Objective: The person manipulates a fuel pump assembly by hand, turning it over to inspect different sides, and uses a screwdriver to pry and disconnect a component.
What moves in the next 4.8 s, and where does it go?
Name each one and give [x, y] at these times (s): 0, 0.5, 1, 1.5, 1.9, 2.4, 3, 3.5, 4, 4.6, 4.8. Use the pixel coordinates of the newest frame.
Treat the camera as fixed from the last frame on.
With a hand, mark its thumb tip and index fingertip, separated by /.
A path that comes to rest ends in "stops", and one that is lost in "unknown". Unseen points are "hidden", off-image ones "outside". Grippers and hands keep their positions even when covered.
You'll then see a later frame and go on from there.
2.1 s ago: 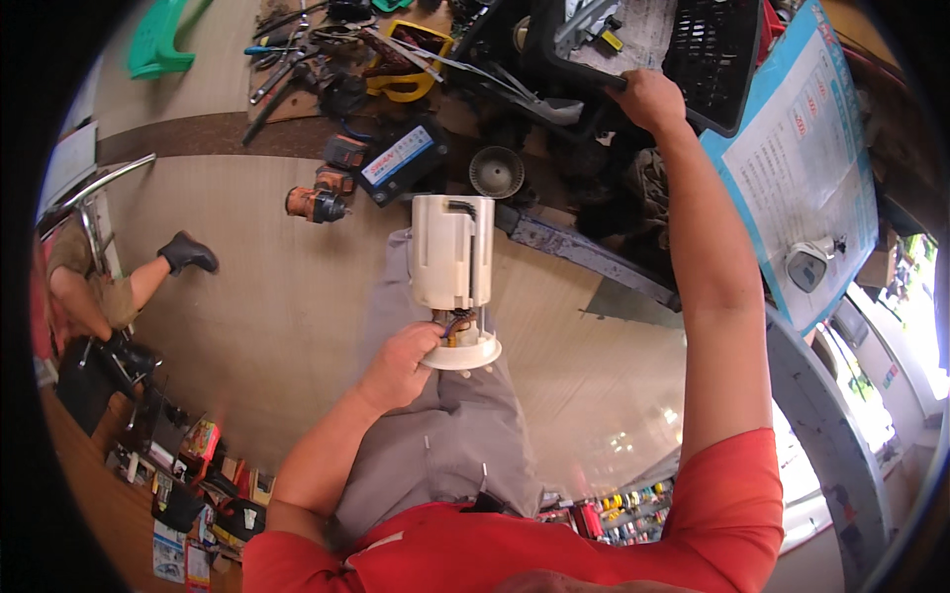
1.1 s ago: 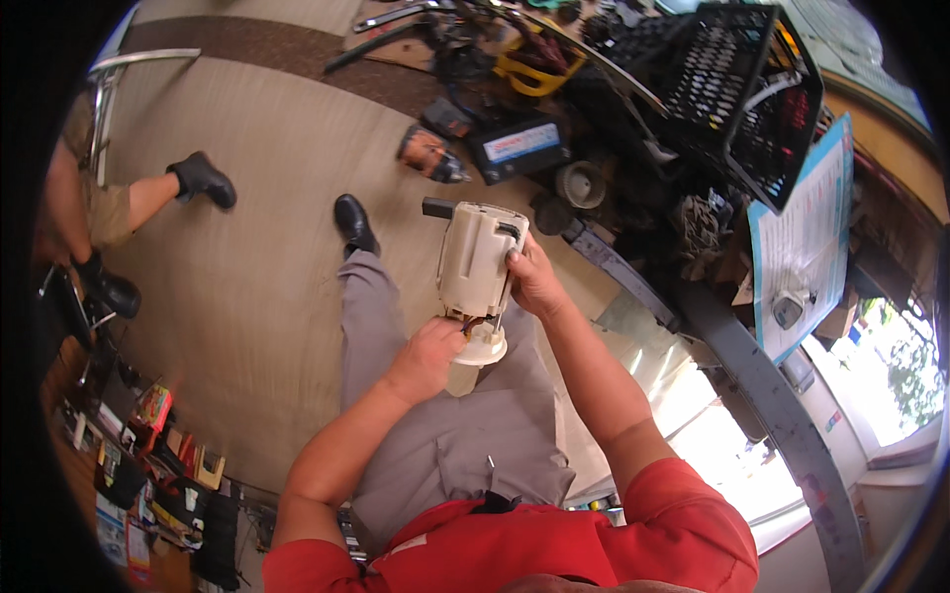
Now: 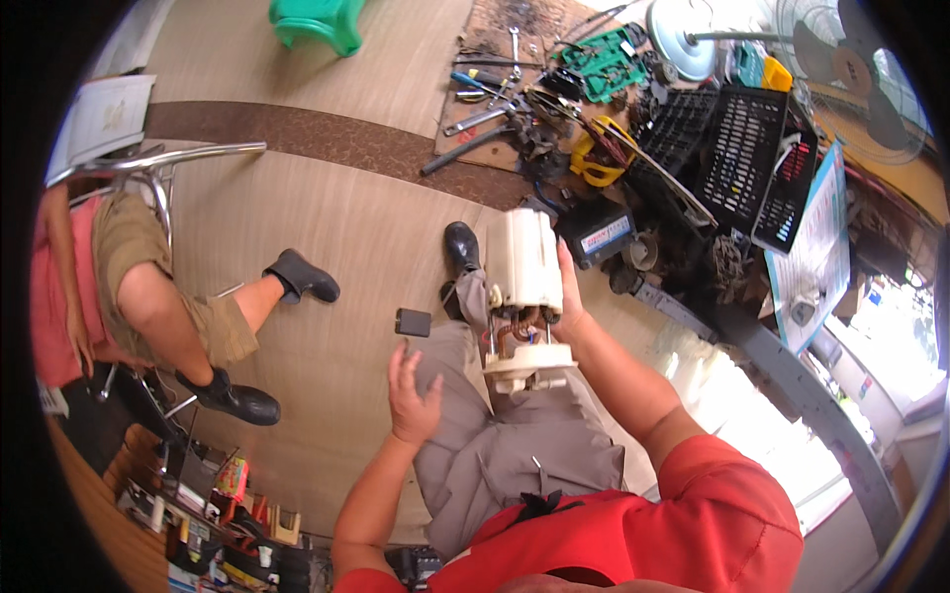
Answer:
white fuel pump assembly: [524, 294] [496, 138] [479, 48] outside [565, 13] [514, 34] [524, 60] [546, 11] outside outside [574, 1]
left hand: [436, 379]/[417, 351] [328, 282]/[319, 250] [291, 106]/[294, 86] outside outside outside outside outside outside outside outside
right hand: [560, 237]/[511, 234] [553, 109]/[490, 87] [548, 45]/[497, 14] [595, 19]/outside [612, 50]/[584, 8] [551, 70]/[535, 49] [545, 95]/[541, 74] [572, 45]/[579, 26] outside [581, 13]/[585, 3] [579, 9]/[591, 13]

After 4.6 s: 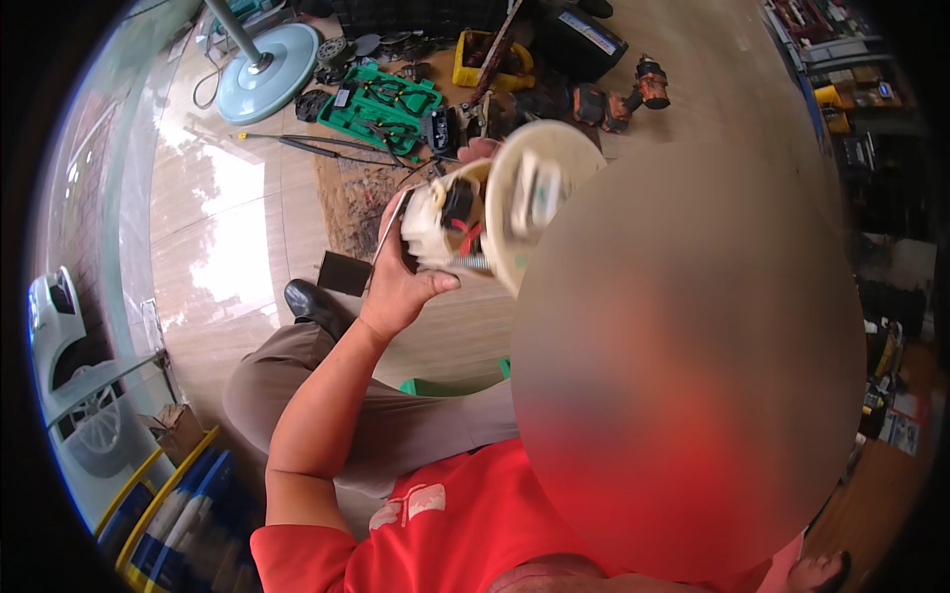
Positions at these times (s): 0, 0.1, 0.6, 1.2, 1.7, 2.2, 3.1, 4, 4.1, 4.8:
white fuel pump assembly: [482, 215] [490, 172] [485, 147] [457, 138] [478, 142] [495, 148] [469, 159] [426, 187] [427, 181] [437, 224]
left hand: [464, 286]/[408, 186] [456, 256]/[416, 180] [425, 233]/[436, 174] [419, 223]/[442, 173] [437, 233]/[427, 168] [456, 242]/[424, 168] [475, 247]/[442, 180] [451, 239]/[443, 199] [462, 242]/[446, 191] [441, 223]/[409, 175]
right hand: [526, 153]/[476, 156] [534, 159]/[497, 141] [562, 134]/[520, 102] [545, 140]/[496, 96] [523, 152]/[506, 114] [576, 102]/[531, 81] [492, 173]/[478, 146] [447, 203]/[428, 181] [453, 198]/[432, 182] [457, 161]/[440, 182]

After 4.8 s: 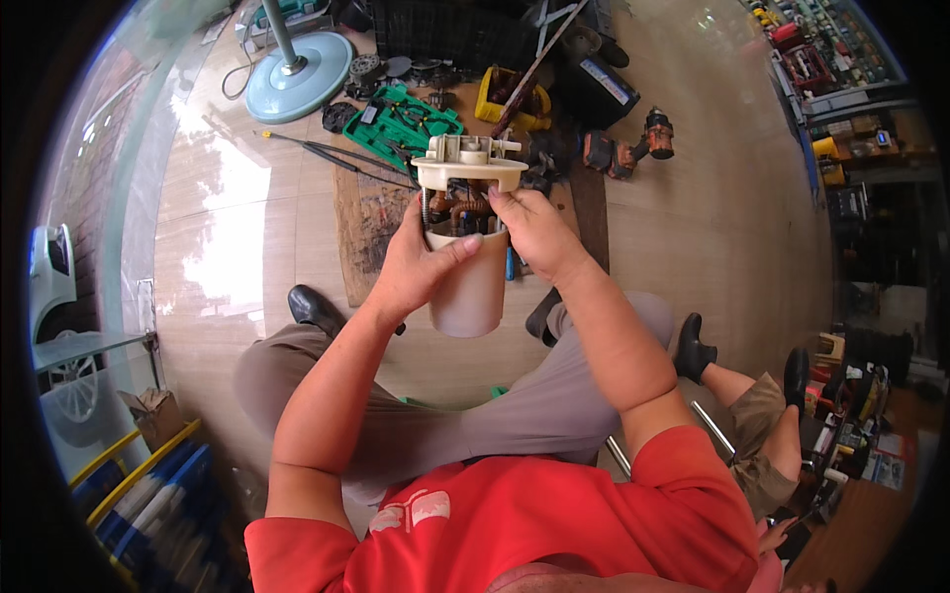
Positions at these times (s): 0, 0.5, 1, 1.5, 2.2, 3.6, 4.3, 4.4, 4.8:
white fuel pump assembly: [468, 240] [454, 242] [456, 239] [461, 242] [463, 237] [464, 221] [468, 232] [470, 230] [493, 220]
left hand: [475, 238]/[445, 192] [426, 200]/[442, 201] [419, 197]/[451, 203] [445, 226]/[435, 193] [409, 220]/[430, 196] [429, 225]/[436, 197] [434, 221]/[442, 199] [436, 223]/[444, 199] [442, 225]/[442, 190]
right hand: [493, 185]/[473, 203] [503, 183]/[470, 189] [502, 186]/[474, 191] [486, 210]/[472, 198] [491, 211]/[475, 203] [494, 202]/[480, 189] [485, 209]/[475, 201] [487, 210]/[477, 198] [512, 191]/[508, 165]

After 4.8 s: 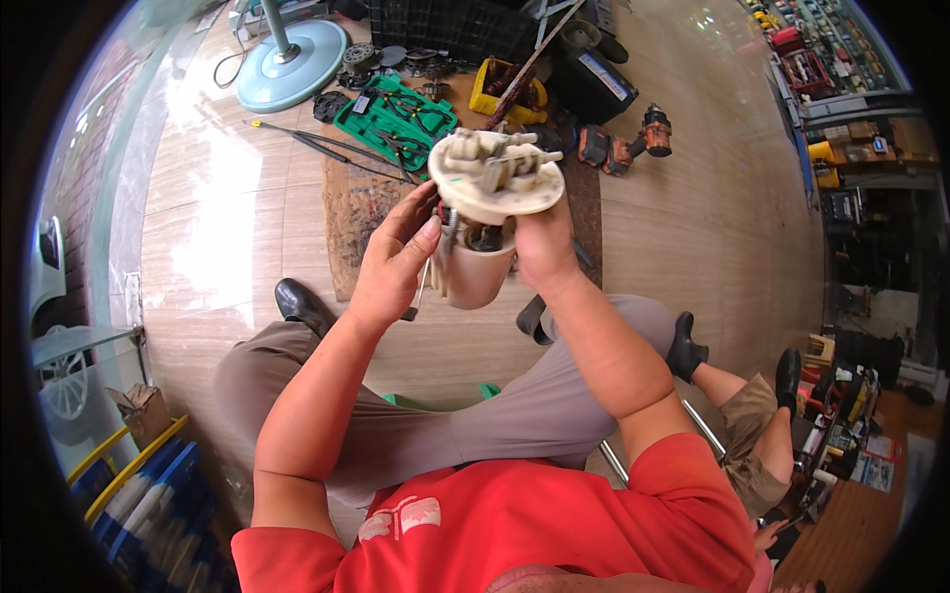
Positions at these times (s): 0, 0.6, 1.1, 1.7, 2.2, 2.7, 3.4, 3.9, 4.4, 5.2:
white fuel pump assembly: [487, 215] [542, 198] [523, 191] [504, 193] [503, 194] [501, 193] [506, 179] [481, 184] [471, 196] [568, 219]
left hand: [434, 220]/[435, 182] [402, 193]/[421, 181] [443, 210]/[463, 180] [431, 213]/[447, 177] [452, 231]/[447, 176] [450, 224]/[445, 176] [436, 238]/[444, 196] [370, 206]/[417, 189] [369, 206]/[409, 183] [442, 250]/[434, 187]
right hand: [508, 185]/[504, 158] [606, 148]/[575, 134] [575, 149]/[535, 132] [553, 151]/[504, 140] [549, 153]/[502, 140] [547, 154]/[499, 141] [568, 147]/[533, 134] [545, 177]/[525, 139] [516, 215]/[514, 170] [674, 152]/[594, 126]

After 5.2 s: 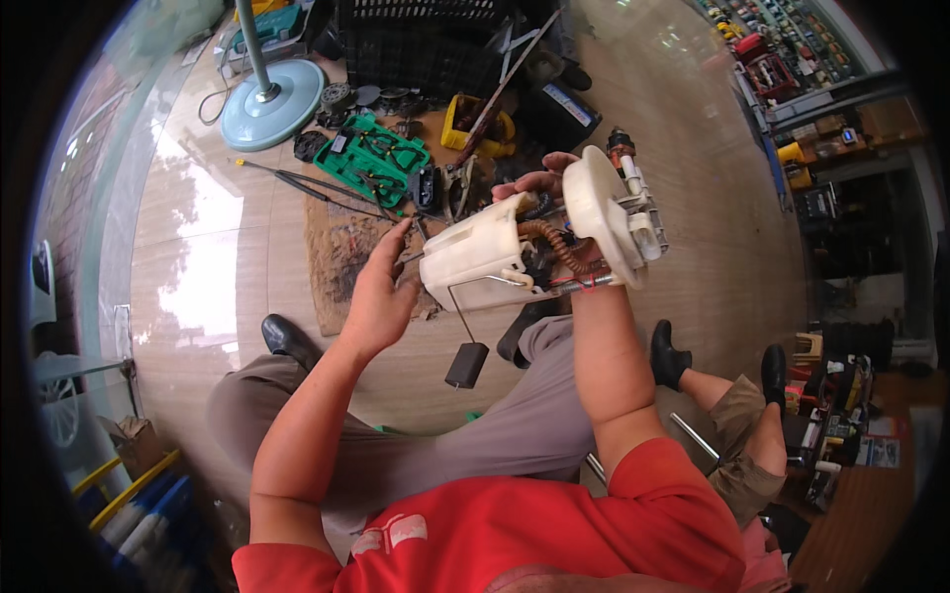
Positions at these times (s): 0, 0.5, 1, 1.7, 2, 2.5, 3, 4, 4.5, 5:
white fuel pump assembly: [527, 242] [505, 225] [487, 221] [463, 244] [447, 262] [434, 265] [432, 261] [406, 260] [400, 264] [406, 278]
left hand: [416, 280]/[406, 221] [434, 284]/[415, 243] [434, 287]/[416, 239] [443, 293]/[410, 223] [450, 293]/[403, 235] [407, 250]/[410, 237] [392, 250]/[414, 241] [367, 234]/[406, 235] [341, 243]/[404, 236] [342, 258]/[401, 251]
right hand: [622, 170]/[545, 154] [550, 187]/[517, 168] [534, 188]/[514, 162] [482, 200]/[474, 181] [463, 215]/[452, 203] [451, 226]/[436, 221] [427, 275]/[448, 212] [440, 268]/[452, 216] [460, 277]/[451, 231] [471, 288]/[458, 247]

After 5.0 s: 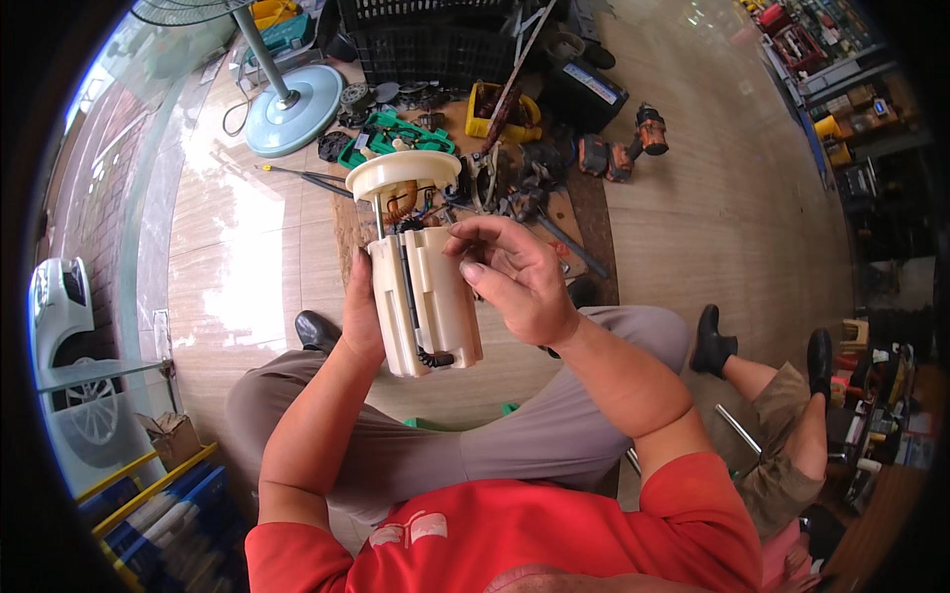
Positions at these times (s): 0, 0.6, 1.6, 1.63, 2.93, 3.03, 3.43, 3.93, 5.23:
white fuel pump assembly: [417, 267] [427, 272] [443, 285] [443, 286] [430, 269] [429, 267] [427, 261] [429, 249] [416, 238]
left hand: [350, 250]/[413, 240] [385, 281]/[405, 223] [416, 307]/[421, 234] [418, 309]/[422, 234] [448, 316]/[401, 221] [450, 317]/[401, 220] [453, 313]/[402, 221] [454, 321]/[393, 228] [436, 275]/[380, 226]
right hand: [471, 273]/[454, 230] [489, 235]/[476, 211] [479, 231]/[488, 188] [480, 231]/[489, 188] [475, 237]/[471, 202] [474, 239]/[471, 203] [471, 237]/[466, 197] [469, 340]/[472, 176] [526, 202]/[470, 184]

